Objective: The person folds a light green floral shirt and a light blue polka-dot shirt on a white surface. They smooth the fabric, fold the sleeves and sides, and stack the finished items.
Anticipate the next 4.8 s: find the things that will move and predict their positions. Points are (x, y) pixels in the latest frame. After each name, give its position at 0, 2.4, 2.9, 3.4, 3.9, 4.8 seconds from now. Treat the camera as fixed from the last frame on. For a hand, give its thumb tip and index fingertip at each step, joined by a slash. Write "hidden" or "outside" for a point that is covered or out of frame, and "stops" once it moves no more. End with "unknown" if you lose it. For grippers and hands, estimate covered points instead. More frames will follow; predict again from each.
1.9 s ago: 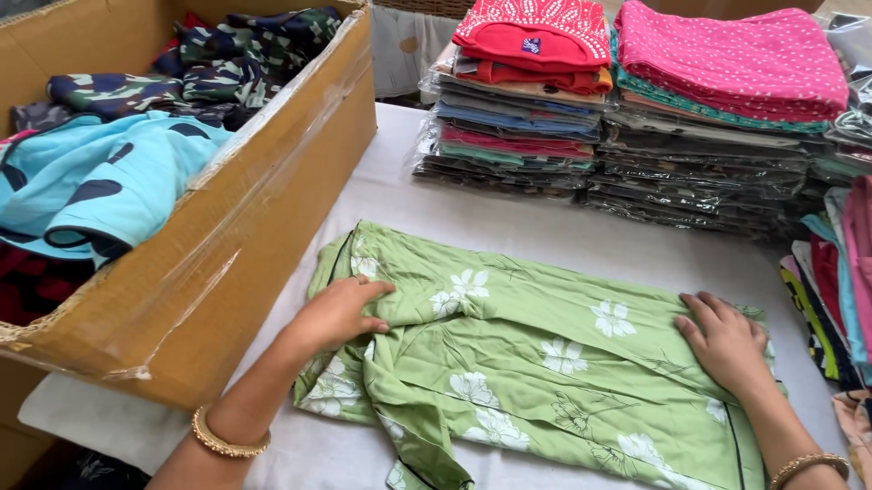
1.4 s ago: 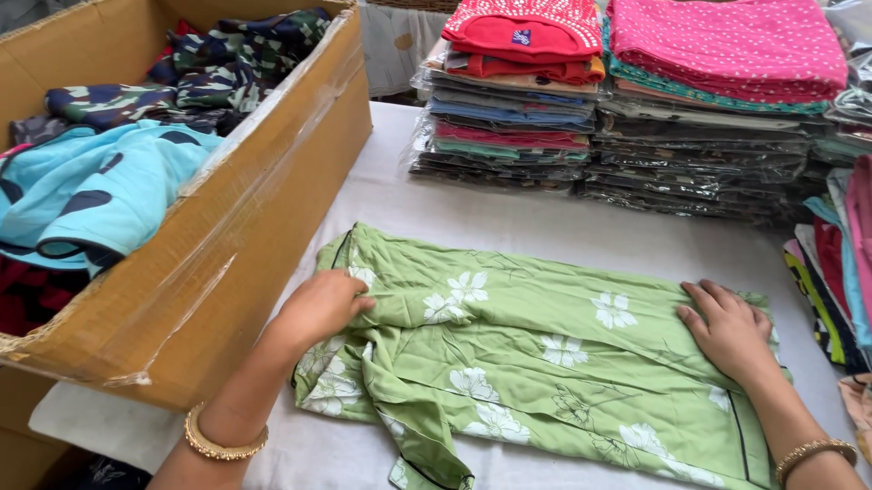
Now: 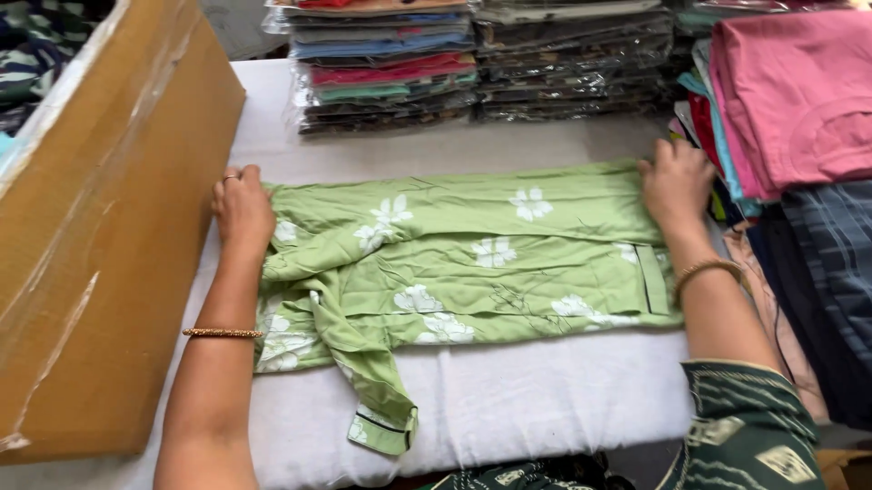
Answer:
light green floral shirt: (463, 259) (458, 257) (451, 252) (445, 253) (443, 251) (458, 238)
left hand: (271, 188)/(258, 174) (315, 208)/(311, 183) (321, 190)/(360, 203) (344, 244)/(362, 216) (340, 233)/(356, 210) (245, 155)/(256, 147)

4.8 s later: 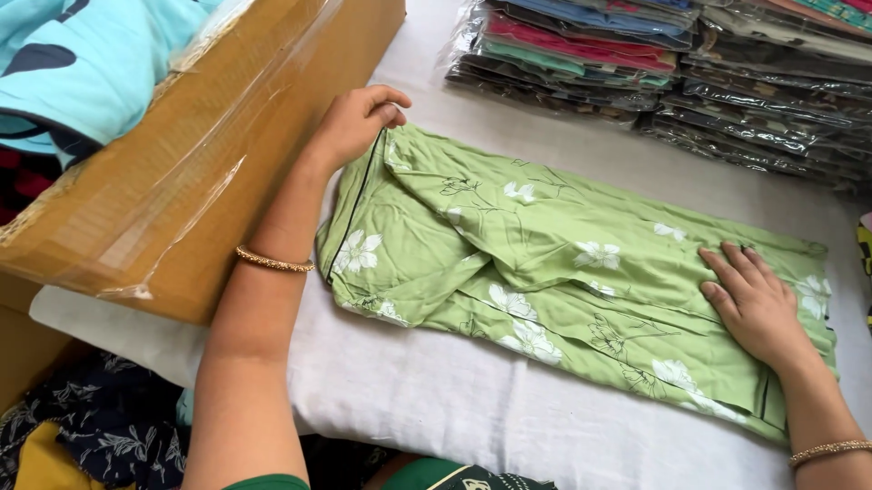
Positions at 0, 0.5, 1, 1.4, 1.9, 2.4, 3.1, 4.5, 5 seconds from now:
light green floral shirt: (565, 265) (567, 274) (561, 272) (561, 274) (572, 272) (575, 271) (571, 267) (541, 280) (538, 278)
left hand: (393, 108)/(405, 102) (430, 294)/(415, 269) (410, 222)/(401, 216) (419, 248)/(413, 241) (396, 213)/(412, 201) (379, 215)/(407, 196) (472, 255)/(485, 228) (522, 288)/(536, 251) (721, 441)/(743, 386)
right hand: (705, 287)/(704, 252) (630, 302)/(629, 265) (610, 217)/(616, 193) (585, 261)/(584, 246) (565, 285)/(561, 270) (558, 286)/(556, 269) (577, 190)/(585, 168) (758, 310)/(757, 280) (806, 293)/(821, 273)

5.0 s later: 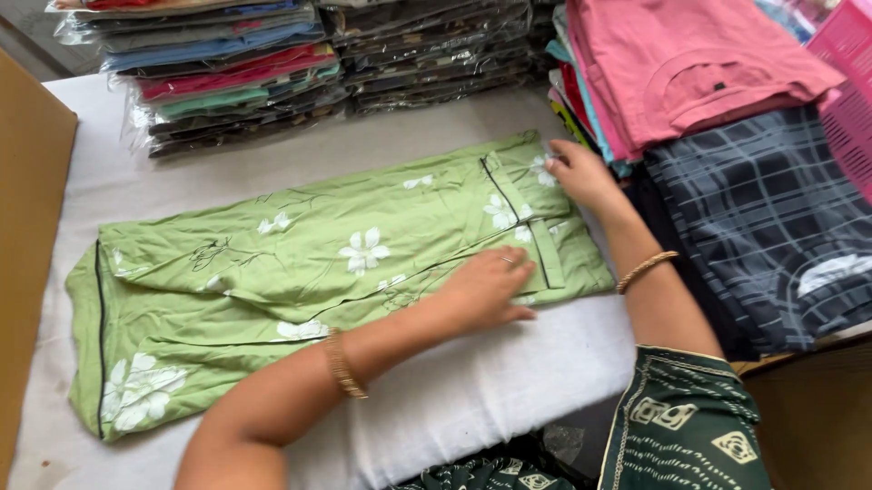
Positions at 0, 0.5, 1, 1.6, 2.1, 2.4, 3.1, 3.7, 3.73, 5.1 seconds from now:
light green floral shirt: (347, 269) (324, 279) (299, 273) (296, 282) (270, 272) (217, 278) (191, 280) (313, 205) (323, 199) (375, 206)
left hand: (532, 317)/(529, 264) (580, 298)/(582, 291) (472, 302)/(480, 309) (533, 313)/(538, 293) (434, 283)/(421, 267) (218, 321)/(203, 324) (107, 374)/(71, 363) (99, 112)/(80, 59) (126, 105)/(114, 55) (346, 154)/(323, 127)
right hand: (547, 164)/(551, 142) (525, 163)/(536, 146) (421, 169)/(417, 164) (501, 193)/(473, 180) (419, 139)/(406, 135) (224, 162)/(208, 155) (109, 209)/(112, 187) (397, 85)/(397, 56) (405, 86)/(407, 61) (376, 142)/(385, 114)

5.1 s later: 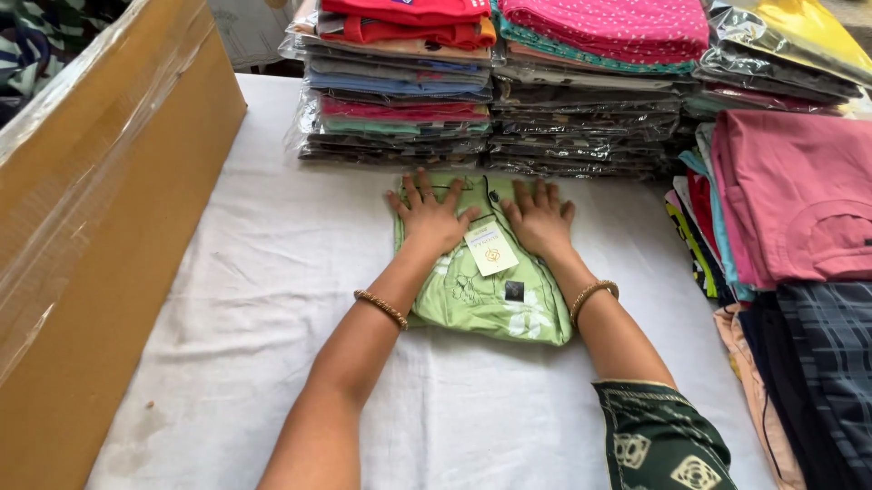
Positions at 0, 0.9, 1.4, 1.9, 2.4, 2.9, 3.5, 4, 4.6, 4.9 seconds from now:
light green floral shirt: (484, 259) (496, 268) (493, 260) (494, 256) (496, 257) (491, 262) (676, 342) outside outside outside
left hand: (477, 207)/(458, 177) (433, 331)/(454, 286) (421, 308)/(450, 296) (440, 346)/(463, 307) (442, 350)/(460, 308) (413, 299)/(391, 284) (477, 247)/(492, 227) (810, 92)/(831, 64) (760, 241)/(766, 222) (769, 258)/(772, 225)
right hand: (502, 201)/(513, 177) (566, 354)/(542, 301) (579, 304)/(557, 295) (574, 318)/(556, 290) (578, 318)/(567, 298) (554, 305)/(580, 293) (710, 293)/(741, 251) outside outside outside

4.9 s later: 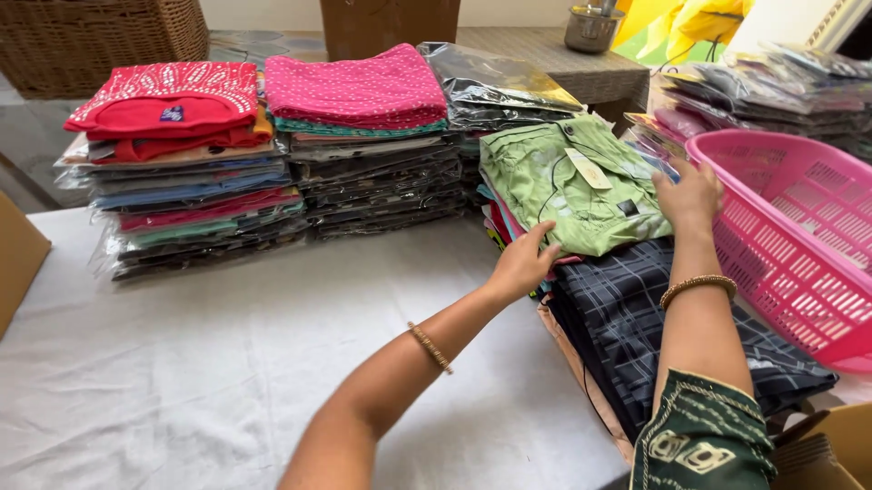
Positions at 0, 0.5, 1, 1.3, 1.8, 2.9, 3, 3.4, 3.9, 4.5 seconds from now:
light green floral shirt: (579, 184) (581, 197) (528, 213) stops
light blue polka-dot shirt: hidden hidden outside outside (204, 282) (215, 338) (208, 333) (267, 262) (329, 303) (308, 351)
left hand: (558, 249)/(553, 223) (324, 361)/(329, 315) outside outside (385, 289)/(420, 259) (165, 301)/(127, 264) (178, 332)/(157, 287) outside (3, 251)/outside (256, 404)/(273, 329)
right hand: (657, 178)/(668, 166) (523, 175)/(547, 147) (484, 140)/(496, 122) (506, 120)/(505, 118) (418, 208)/(425, 171) (347, 269)/(333, 237) (323, 308)/(310, 262) (481, 187)/(471, 181) (533, 160)/(524, 158) (417, 262)/(408, 241)

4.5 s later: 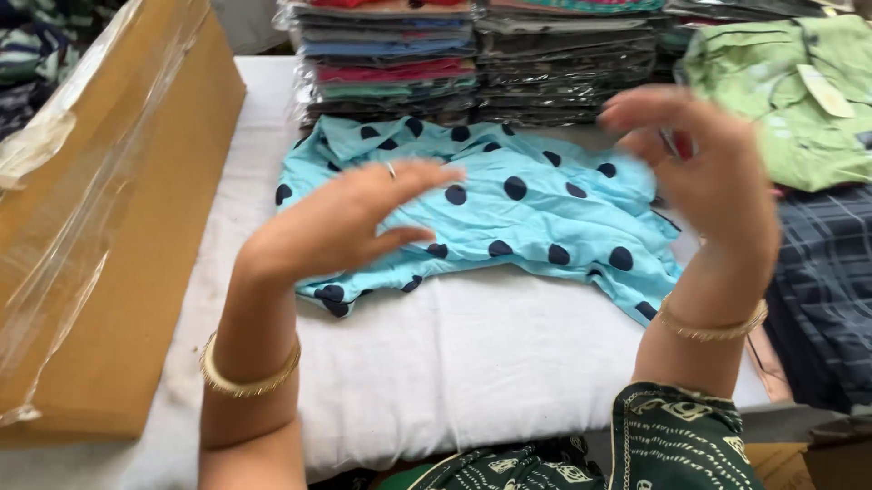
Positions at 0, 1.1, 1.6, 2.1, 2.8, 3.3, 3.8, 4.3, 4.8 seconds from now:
light blue polka-dot shirt: (484, 204) (494, 181) (478, 168) (495, 210) (462, 277) (467, 265) (470, 259) (474, 261) (471, 254)
left hand: (433, 239)/(454, 178) (67, 124)/(35, 105) outside (182, 279)/(214, 238) (370, 198)/(360, 174) (294, 155)/(275, 134) (315, 150)/(312, 142) (270, 130)/(266, 119) (381, 211)/(375, 170)
right hand: (611, 140)/(611, 113) (865, 156)/(851, 154) (849, 47)/(829, 27) (843, 268)/(831, 264) (520, 226)/(519, 206) (605, 175)/(636, 151) (586, 179)/(593, 166) (641, 157)/(643, 138) (543, 193)/(542, 167)

